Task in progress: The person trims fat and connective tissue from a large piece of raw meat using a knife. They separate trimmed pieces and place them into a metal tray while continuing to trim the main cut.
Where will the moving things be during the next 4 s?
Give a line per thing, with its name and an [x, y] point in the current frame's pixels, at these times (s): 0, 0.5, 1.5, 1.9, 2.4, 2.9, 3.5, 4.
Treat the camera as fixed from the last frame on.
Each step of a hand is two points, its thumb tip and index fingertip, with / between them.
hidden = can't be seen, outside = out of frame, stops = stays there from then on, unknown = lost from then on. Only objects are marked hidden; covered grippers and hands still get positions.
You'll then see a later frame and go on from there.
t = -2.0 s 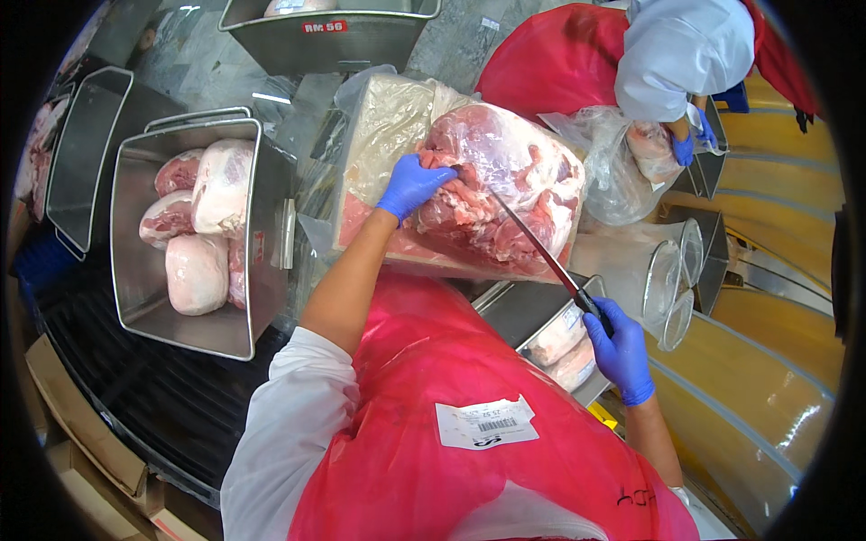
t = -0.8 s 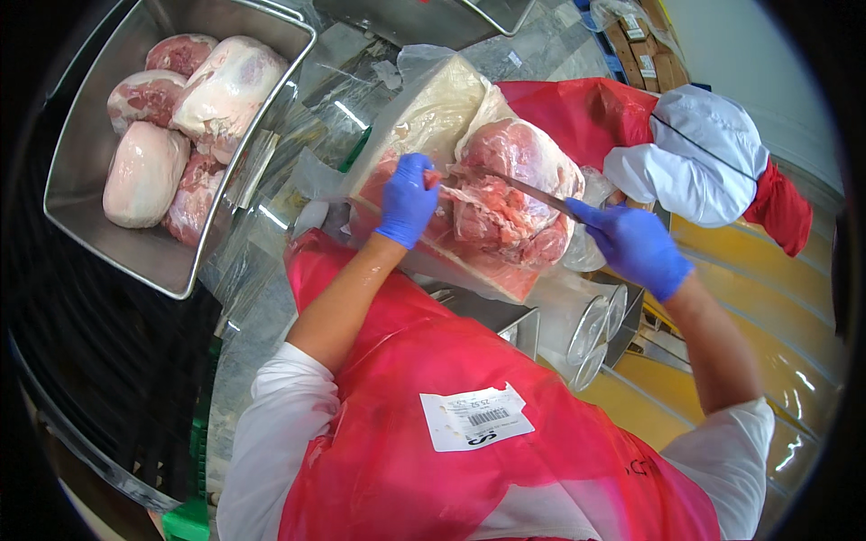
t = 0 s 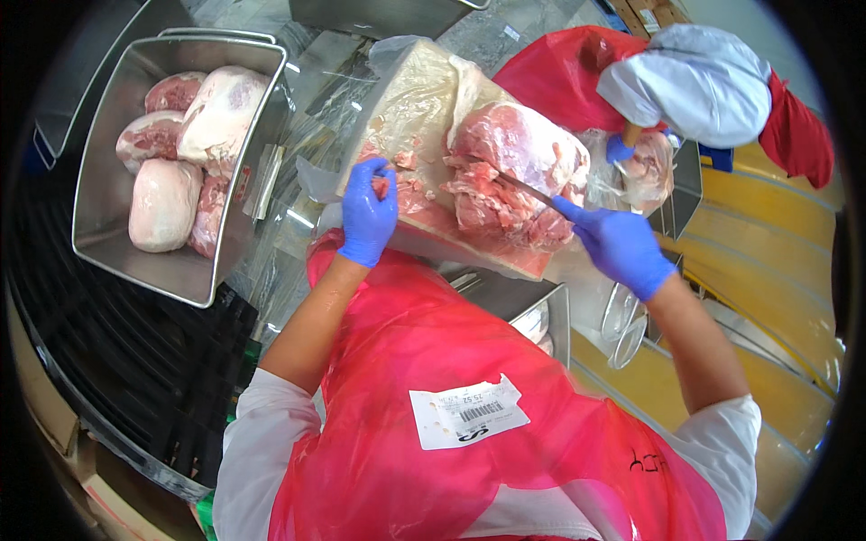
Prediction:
black-handled knife: [548, 200] [592, 249] [562, 236] [522, 230] [534, 258] [526, 258] [519, 243] [523, 239]
handful of red meat trimmings: [384, 183] [393, 161] [393, 161] [393, 161] [391, 180] [379, 177] [163, 175] [81, 207]
left hand: [397, 175]/[387, 161] [470, 164]/[458, 159] [472, 192]/[458, 174] [437, 190]/[431, 189] [392, 163]/[398, 162] [366, 145]/[386, 147] [133, 163]/[142, 157] [52, 204]/[64, 194]
right hand: [583, 234]/[556, 199] [628, 301]/[622, 267] [593, 283]/[586, 249] [543, 284]/[547, 254] [547, 311]/[560, 286] [536, 316]/[548, 295] [532, 302]/[543, 282] [536, 301]/[547, 282]

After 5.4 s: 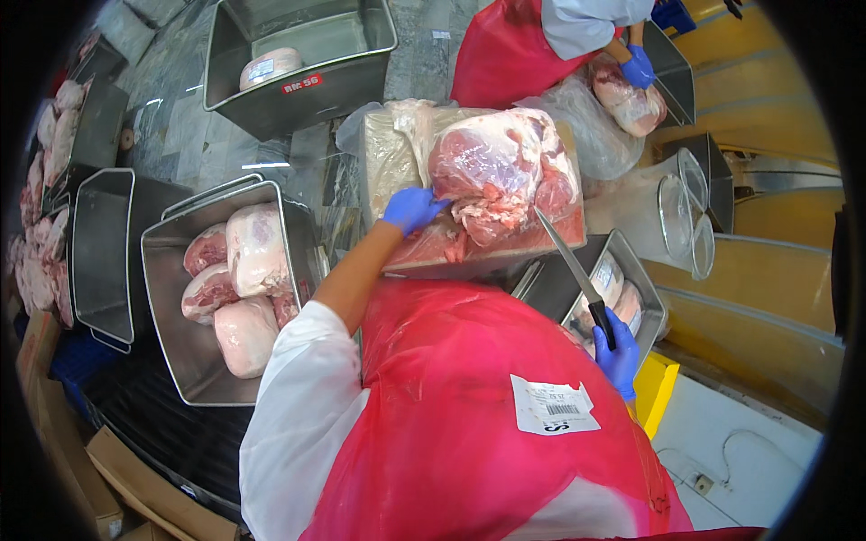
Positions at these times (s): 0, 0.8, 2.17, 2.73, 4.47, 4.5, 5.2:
black-handled knife: [579, 275] [584, 248] [564, 211] [561, 212] [533, 228] [539, 225] [573, 217]
left hand: [448, 203]/[432, 205] [453, 200]/[447, 213] [480, 203]/[472, 214] [474, 213]/[459, 207] [473, 188]/[454, 207] [475, 184]/[459, 204] [468, 192]/[465, 205]
right hand: [597, 328]/[608, 308] [623, 302]/[625, 267] [624, 253]/[606, 225] [624, 245]/[592, 216] [565, 261]/[568, 239] [570, 262]/[573, 241] [610, 248]/[609, 221]

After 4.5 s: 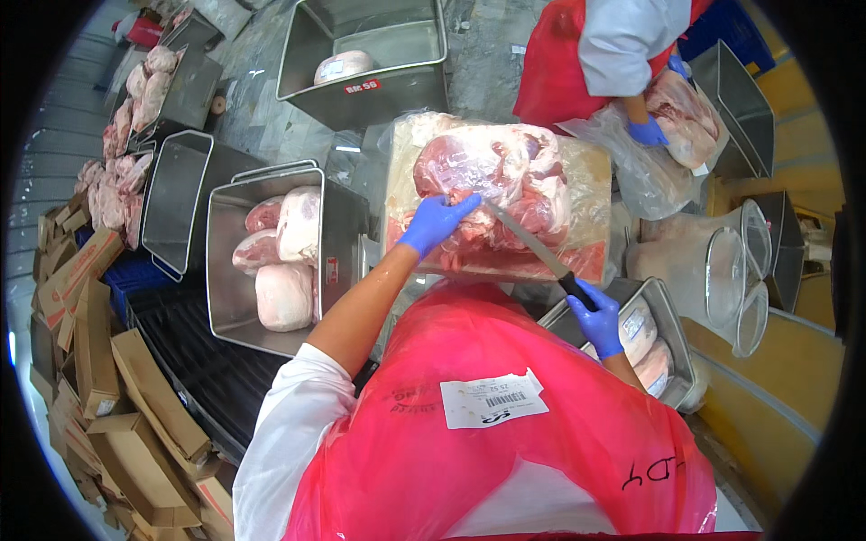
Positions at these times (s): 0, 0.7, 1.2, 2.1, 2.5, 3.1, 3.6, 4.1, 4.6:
black-handled knife: [541, 252] [551, 244] [550, 273] [599, 286] [565, 265] [510, 228] [432, 198] [448, 204] [494, 222]
small red meat scrap: [459, 197] [456, 205] [395, 182] [363, 187] [274, 250] [269, 257] stops
small pale fat trimming: hidden hidden hidden hidden hidden [463, 192] [480, 199] [434, 217] hidden
left hand: [469, 198]/[457, 215] [464, 204]/[463, 217] [429, 182]/[429, 189] [363, 173]/[373, 180] [259, 245]/[272, 245] [453, 187]/[455, 185] [469, 191]/[469, 192] [417, 188]/[417, 201] [463, 185]/[464, 198]
right hand: [566, 298]/[576, 277] [591, 288]/[593, 256] [567, 318]/[582, 298] [597, 341]/[611, 328] [590, 330]/[605, 306] [554, 295]/[549, 250] [454, 225]/[457, 206] [468, 237]/[474, 224] [516, 268]/[521, 238]

